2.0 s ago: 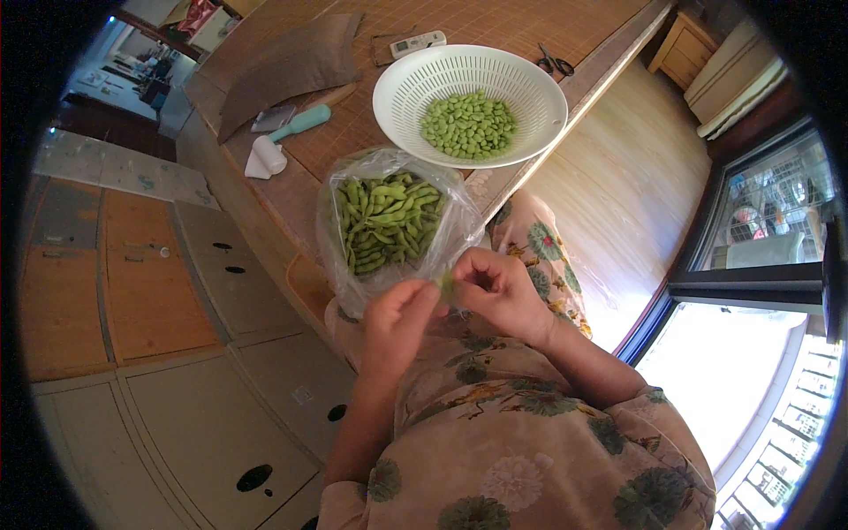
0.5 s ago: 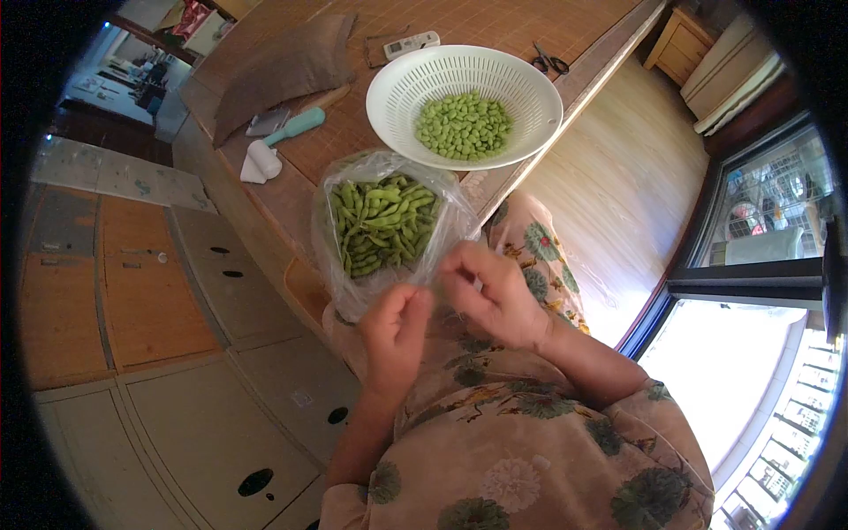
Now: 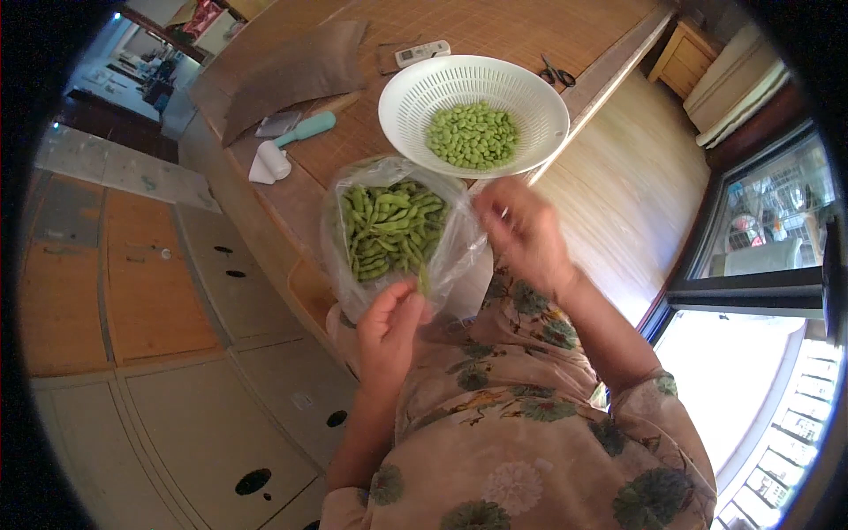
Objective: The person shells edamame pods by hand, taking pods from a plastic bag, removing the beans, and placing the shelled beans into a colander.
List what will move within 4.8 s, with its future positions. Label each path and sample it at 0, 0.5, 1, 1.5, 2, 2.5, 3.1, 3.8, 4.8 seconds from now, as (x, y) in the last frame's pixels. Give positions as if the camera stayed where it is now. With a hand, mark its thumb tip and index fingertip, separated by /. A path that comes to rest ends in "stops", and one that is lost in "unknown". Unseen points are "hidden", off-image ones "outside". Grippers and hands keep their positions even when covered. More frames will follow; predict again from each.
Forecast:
green edamame pod: (424, 281) (445, 279) (449, 284) (449, 285) hidden hidden hidden hidden hidden
left hand: (418, 299)/(422, 284) (435, 305)/(434, 280) (433, 310)/(440, 310) (424, 296)/(440, 319) (429, 302)/(433, 315) (424, 298)/(430, 312) (425, 293)/(433, 311) (427, 291)/(435, 314) (436, 307)/(438, 316)
right hand: (484, 223)/(479, 207) (448, 299)/(450, 301) (453, 299)/(453, 305) (457, 294)/(451, 294) (455, 305)/(442, 290) (455, 314)/(445, 300) (459, 317)/(444, 299) (461, 318)/(455, 304) (468, 319)/(447, 294)

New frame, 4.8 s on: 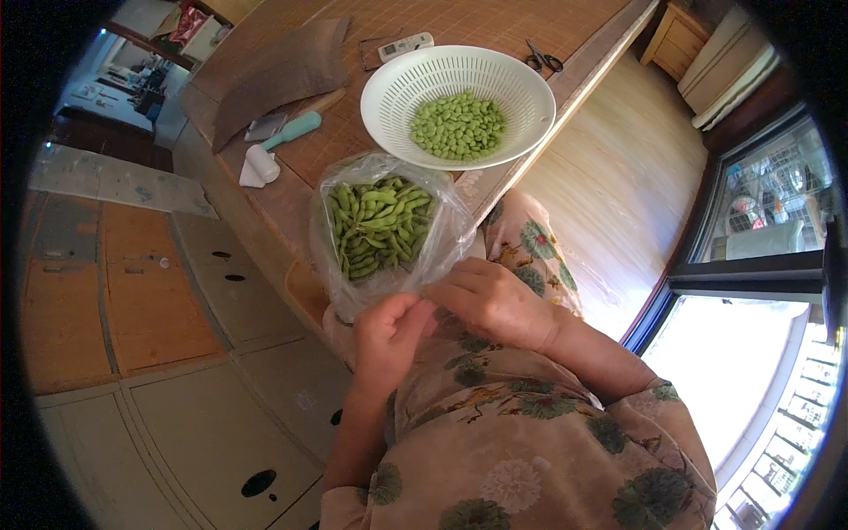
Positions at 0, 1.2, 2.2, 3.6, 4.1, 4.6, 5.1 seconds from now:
green edamame pod: hidden (423, 286) hidden (433, 297) (431, 293) (418, 282) (319, 295)
left hand: (425, 304)/(428, 313) (416, 297)/(415, 285) (427, 311)/(428, 293) (420, 300)/(425, 290) (420, 295)/(417, 281) (411, 293)/(408, 280) (316, 309)/(310, 298)
right hand: (457, 315)/(434, 291) (434, 303)/(435, 293) (444, 304)/(443, 317) (451, 308)/(448, 302) (438, 308)/(438, 293) (448, 276)/(450, 263) (501, 152)/(489, 141)

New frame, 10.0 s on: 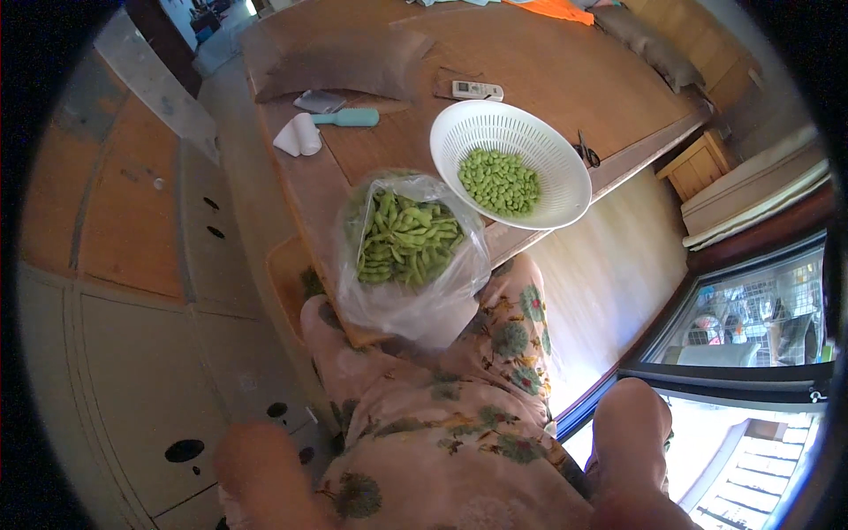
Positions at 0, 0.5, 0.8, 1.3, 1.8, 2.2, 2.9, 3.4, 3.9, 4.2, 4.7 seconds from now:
green edamame pod: hidden hidden hidden (421, 315) (433, 326) (440, 328) (443, 328) (438, 326) stops

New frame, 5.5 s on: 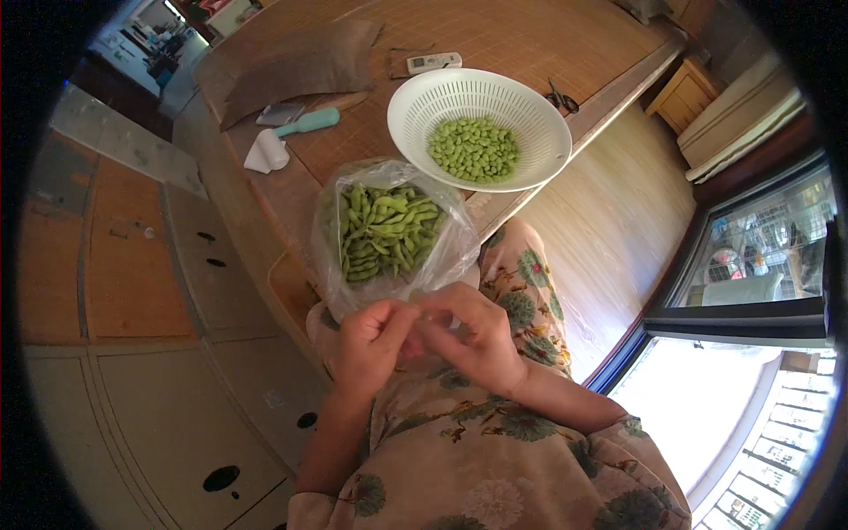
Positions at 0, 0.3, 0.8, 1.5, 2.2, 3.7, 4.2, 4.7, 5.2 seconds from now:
green edamame pod: hidden hidden hidden hidden hidden (342, 257) (377, 261) (335, 318) hidden
left hand: (411, 309)/(418, 320) (414, 310)/(417, 321) (409, 307)/(418, 313) (286, 302)/(275, 295) (365, 292)/(364, 275) (328, 260)/(344, 245) (374, 279)/(379, 262) (337, 316)/(329, 304) (341, 333)/(336, 324)
right hand: (429, 328)/(426, 307) (424, 331)/(422, 309) (464, 247)/(469, 232) (686, 519)/(646, 521) unknown

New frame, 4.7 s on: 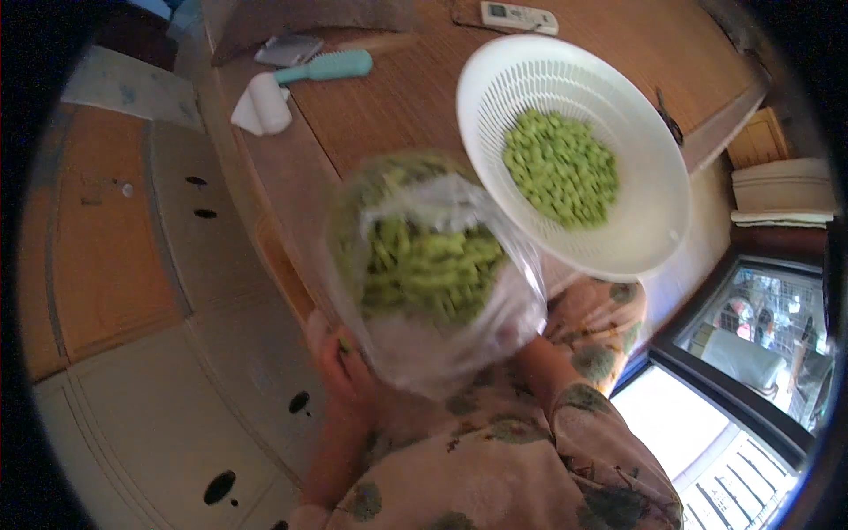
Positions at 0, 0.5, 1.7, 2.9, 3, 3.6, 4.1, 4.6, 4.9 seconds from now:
green edamame pod: (344, 347) hidden hidden (451, 389) (453, 400) (466, 421) (471, 424) (475, 416) hidden
left hand: (347, 346)/(338, 326) (349, 353)/(343, 340) (391, 348)/(380, 320) (422, 387)/(433, 364) (424, 391)/(434, 365) (456, 444)/(453, 418) (459, 444)/(449, 438) (459, 436)/(446, 425) (462, 442)/(441, 447)
right hand: (473, 316)/(479, 312) (476, 322)/(483, 317) (501, 345)/(502, 328) (489, 408)/(473, 381) (484, 425)/(465, 399) (493, 436)/(475, 413) (483, 429)/(477, 426) (479, 415)/(476, 410) (476, 419)/(473, 413)

